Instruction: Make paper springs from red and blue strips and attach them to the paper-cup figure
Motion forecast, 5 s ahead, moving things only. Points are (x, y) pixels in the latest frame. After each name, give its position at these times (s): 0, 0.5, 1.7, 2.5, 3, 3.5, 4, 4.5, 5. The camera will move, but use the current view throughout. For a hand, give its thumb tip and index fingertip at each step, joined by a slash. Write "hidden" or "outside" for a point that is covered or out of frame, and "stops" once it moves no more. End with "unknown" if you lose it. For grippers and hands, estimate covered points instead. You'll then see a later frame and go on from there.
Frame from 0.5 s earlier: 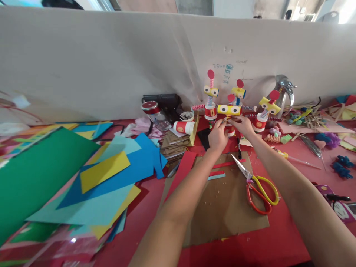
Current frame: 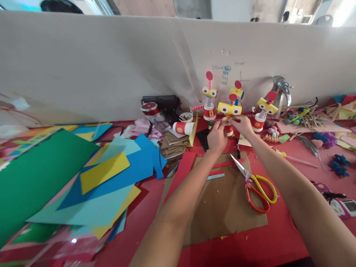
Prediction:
scissors with red and yellow handles: (252, 179) (252, 179) (252, 179) (252, 179) (252, 179) (252, 179) (254, 180) (258, 182) (268, 189)
left hand: (223, 132)/(226, 121) (223, 133)/(225, 121) (214, 168)/(216, 180) (188, 206)/(215, 179) (196, 236)/(195, 232) (222, 243)/(222, 221) (196, 251)/(206, 230) (183, 233)/(189, 223) (172, 206)/(165, 193)
right hand: (228, 121)/(227, 121) (230, 122)/(229, 119) (222, 191)/(229, 197) outside/(191, 220) (274, 220)/(266, 213) (307, 227)/(293, 214) (263, 191)/(257, 181) (268, 198)/(265, 185) (280, 207)/(274, 193)

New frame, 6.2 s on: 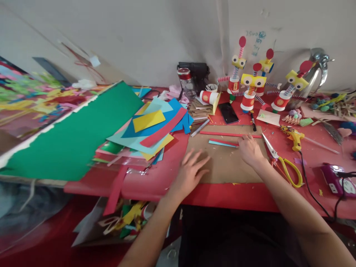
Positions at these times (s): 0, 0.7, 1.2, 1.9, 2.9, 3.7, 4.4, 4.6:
light blue paper strip: (224, 145) (227, 130) (216, 124) (222, 132) (222, 132) (223, 132) (222, 135) (225, 135)
short narrow red paper strip: (224, 141) (232, 129) (238, 118) (248, 123) (248, 123) (248, 122) (237, 126) (236, 131)
left hand: (207, 168)/(210, 158) (236, 140)/(234, 149) (231, 134)/(229, 135) (240, 143)/(235, 143) (238, 141)/(234, 142) (241, 142)/(237, 145) (240, 142)/(235, 143) (243, 146)/(238, 145)
right hand: (241, 145)/(238, 145) (239, 145)/(236, 146) (240, 140)/(241, 146) (237, 141)/(238, 143) (238, 140)/(235, 144) (239, 142)/(238, 144) (238, 147)/(237, 149) (239, 150)/(237, 154)

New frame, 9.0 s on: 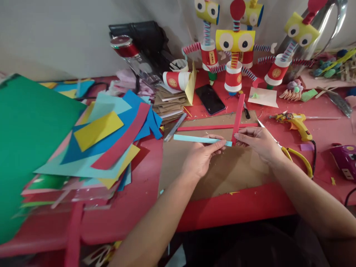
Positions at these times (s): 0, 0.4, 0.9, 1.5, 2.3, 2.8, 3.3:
short narrow red paper strip: (238, 119) (236, 119) (235, 121) (234, 119) (231, 118) (231, 116) (235, 117)
right hand: (231, 135)/(234, 140) (227, 137)/(232, 142) (228, 137)/(232, 142) (231, 143)/(230, 141) (229, 144)/(231, 142) (229, 143)/(231, 142) (226, 144)/(230, 141)

